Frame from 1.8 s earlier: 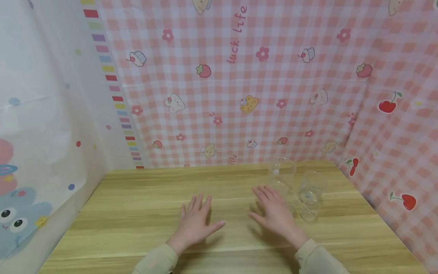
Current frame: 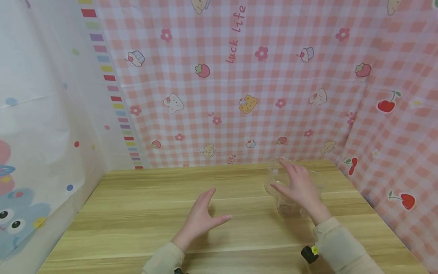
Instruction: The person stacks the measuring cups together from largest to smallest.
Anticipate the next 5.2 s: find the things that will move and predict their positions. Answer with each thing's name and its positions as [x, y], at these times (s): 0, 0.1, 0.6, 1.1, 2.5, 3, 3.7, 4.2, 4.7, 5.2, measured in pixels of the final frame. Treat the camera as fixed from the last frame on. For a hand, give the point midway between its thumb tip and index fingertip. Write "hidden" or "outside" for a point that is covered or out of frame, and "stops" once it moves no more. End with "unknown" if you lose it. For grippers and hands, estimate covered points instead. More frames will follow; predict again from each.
large clear measuring cup: [279, 177] [279, 177] [279, 177] [279, 177] [279, 177] [279, 176] [276, 178] [267, 180] [254, 186] [245, 192]
left hand: [221, 198] [222, 198] [224, 199] [227, 199] [231, 195] [235, 193] [240, 190] [242, 185] [240, 181] [239, 182]
right hand: [272, 171] [273, 170] [275, 168] [276, 167] [275, 164] [274, 164] [272, 165] [265, 165] [251, 170] [243, 176]

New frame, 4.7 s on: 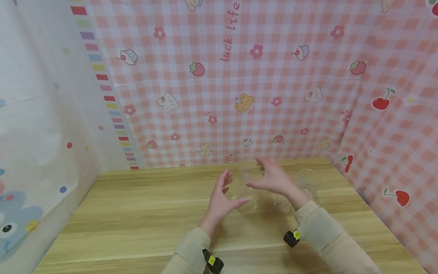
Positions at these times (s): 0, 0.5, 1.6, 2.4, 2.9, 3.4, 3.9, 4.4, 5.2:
large clear measuring cup: [250, 186] [240, 191] [234, 195] [233, 196] [232, 198] stops
left hand: [236, 181] [235, 181] [232, 183] [231, 187] [229, 189] stops
right hand: [248, 169] [239, 176] [234, 181] [234, 185] [233, 187] [234, 186] [237, 186] [241, 187] [250, 190]

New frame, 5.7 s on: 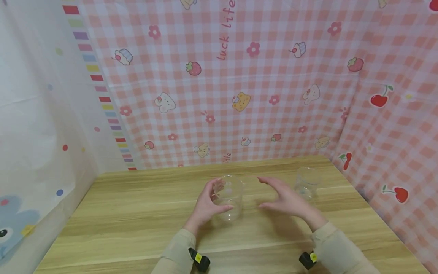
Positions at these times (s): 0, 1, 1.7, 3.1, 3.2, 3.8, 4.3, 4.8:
right hand: [256, 189] [276, 184] [291, 180] [299, 178] stops

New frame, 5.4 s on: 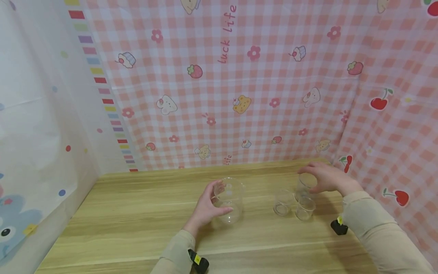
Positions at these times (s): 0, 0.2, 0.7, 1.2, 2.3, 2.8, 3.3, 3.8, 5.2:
medium clear measuring cup: [307, 186] [307, 185] [308, 184] [306, 184] [297, 174] [288, 170] [278, 168] [271, 168] [242, 172]
right hand: [298, 181] [299, 180] [300, 179] [299, 175] [292, 165] [283, 163] [273, 163] [266, 162] [240, 167]

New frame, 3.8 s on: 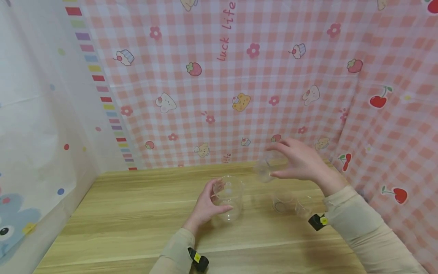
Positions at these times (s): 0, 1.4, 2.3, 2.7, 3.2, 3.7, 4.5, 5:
medium clear measuring cup: [270, 166] [242, 170] [233, 178] [231, 182] [229, 185] [227, 190] [224, 194] [225, 195]
right hand: [265, 161] [240, 165] [230, 173] [227, 175] [225, 179] [223, 182] [220, 187] [219, 188]

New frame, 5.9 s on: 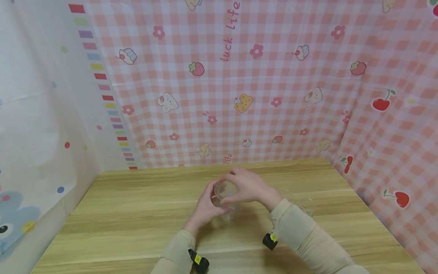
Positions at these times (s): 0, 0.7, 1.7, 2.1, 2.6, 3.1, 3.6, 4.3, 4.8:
right hand: [220, 189] [220, 190] [220, 190] [220, 190] [222, 189] [227, 187] [232, 185] [248, 181] [257, 180]

